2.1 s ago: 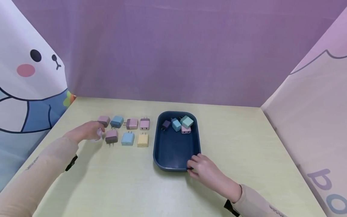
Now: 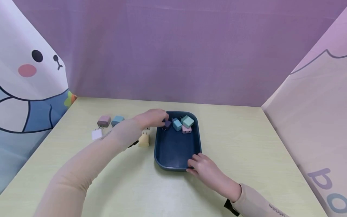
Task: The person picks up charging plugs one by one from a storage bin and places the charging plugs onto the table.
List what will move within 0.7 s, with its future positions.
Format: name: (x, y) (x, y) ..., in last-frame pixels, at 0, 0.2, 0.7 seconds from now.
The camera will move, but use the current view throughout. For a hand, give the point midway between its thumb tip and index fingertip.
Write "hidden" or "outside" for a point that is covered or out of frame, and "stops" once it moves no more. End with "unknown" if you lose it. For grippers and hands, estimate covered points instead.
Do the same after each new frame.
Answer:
left hand: (165, 123) (167, 121) (179, 119)

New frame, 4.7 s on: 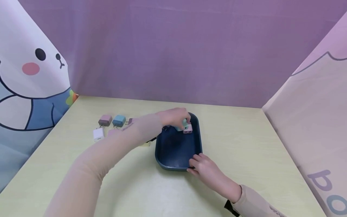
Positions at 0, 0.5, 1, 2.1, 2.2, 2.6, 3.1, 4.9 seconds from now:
green charging plug: (184, 124) (178, 125) (170, 127) (149, 133) (148, 135) (145, 142) (145, 150) (143, 157)
left hand: (186, 127) (179, 128) (170, 129) (150, 135) (149, 137) (146, 144) (145, 151) (142, 161)

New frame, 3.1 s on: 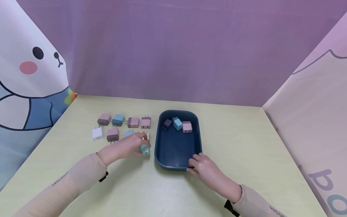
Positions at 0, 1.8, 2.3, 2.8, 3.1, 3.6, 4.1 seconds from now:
green charging plug: (144, 149) (143, 157) stops
left hand: (144, 151) (142, 160) (142, 161) (146, 145) (150, 139) (160, 129) (175, 123)

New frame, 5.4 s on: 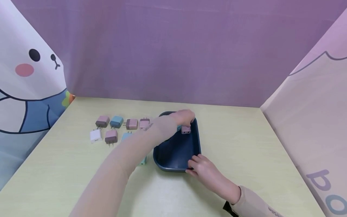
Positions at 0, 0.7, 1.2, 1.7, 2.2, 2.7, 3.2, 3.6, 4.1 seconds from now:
pink charging plug: (186, 130) (186, 130) (186, 130) (186, 131) (187, 131) (188, 130) (184, 130) (182, 130) (177, 131)
left hand: (187, 124) (190, 129) (188, 131) (188, 131) (188, 131) (189, 129) (187, 130) (186, 130) (181, 130)

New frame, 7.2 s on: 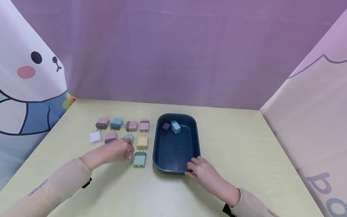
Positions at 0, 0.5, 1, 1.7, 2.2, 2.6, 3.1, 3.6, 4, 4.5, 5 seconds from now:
left hand: (128, 156) (128, 159) (127, 159) (127, 160) (129, 155) (137, 145) (144, 136) (154, 127) (164, 122) (172, 121) (176, 119)

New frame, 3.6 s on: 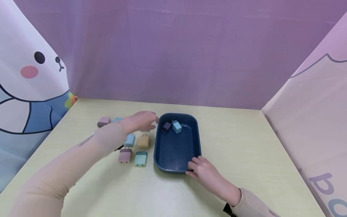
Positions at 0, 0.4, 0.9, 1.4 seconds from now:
left hand: (155, 126) (165, 122) (173, 120) (177, 119)

